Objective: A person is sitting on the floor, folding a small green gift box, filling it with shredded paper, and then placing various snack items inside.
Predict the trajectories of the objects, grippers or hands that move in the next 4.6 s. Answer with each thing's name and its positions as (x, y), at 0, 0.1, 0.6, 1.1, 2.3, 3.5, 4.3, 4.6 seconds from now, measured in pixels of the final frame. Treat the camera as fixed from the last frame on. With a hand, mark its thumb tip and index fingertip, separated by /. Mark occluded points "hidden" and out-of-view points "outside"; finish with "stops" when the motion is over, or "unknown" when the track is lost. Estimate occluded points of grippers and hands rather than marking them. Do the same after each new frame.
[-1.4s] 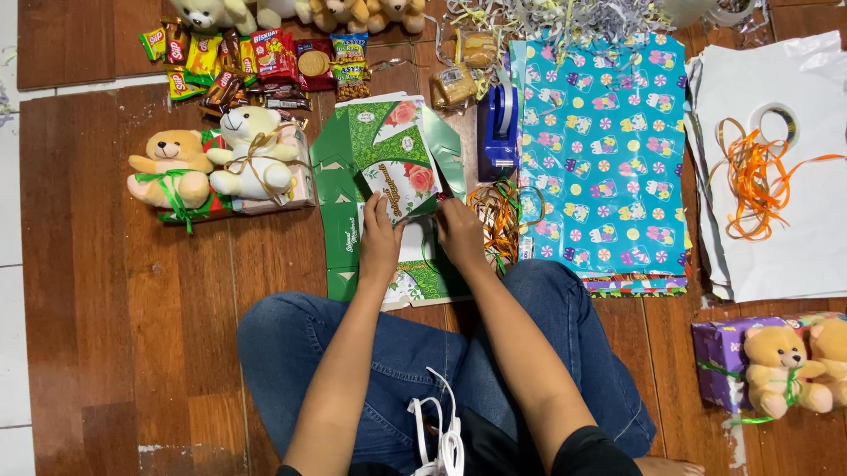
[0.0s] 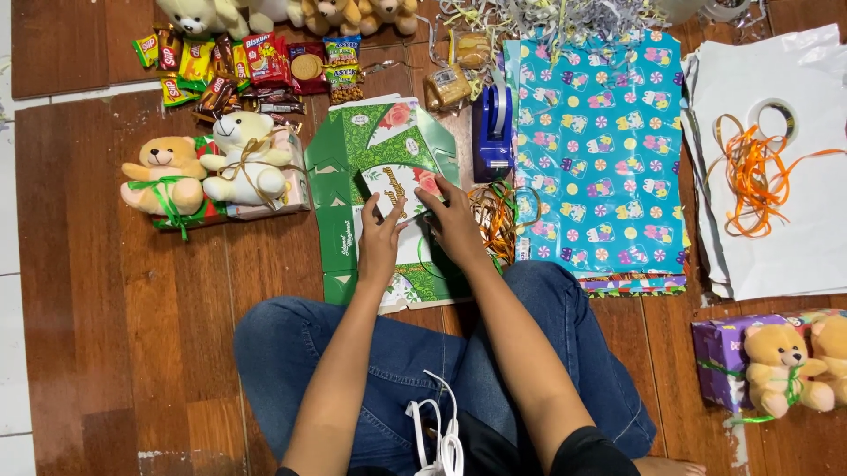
small green floral gift box: (401, 193) (401, 193) (404, 181) (406, 182) (390, 184) (390, 144) (385, 117) (386, 116)
left hand: (397, 225)/(403, 199) (390, 227)/(401, 201) (379, 224)/(390, 197) (401, 221)/(387, 199) (374, 230)/(390, 200) (391, 188)/(359, 152) (378, 159)/(339, 128) (379, 227)/(355, 206)
right hand: (425, 220)/(415, 191) (423, 220)/(414, 197) (415, 233)/(413, 198) (426, 238)/(416, 193) (432, 217)/(423, 203) (419, 176)/(417, 147) (414, 152)/(410, 122) (497, 148)/(492, 133)

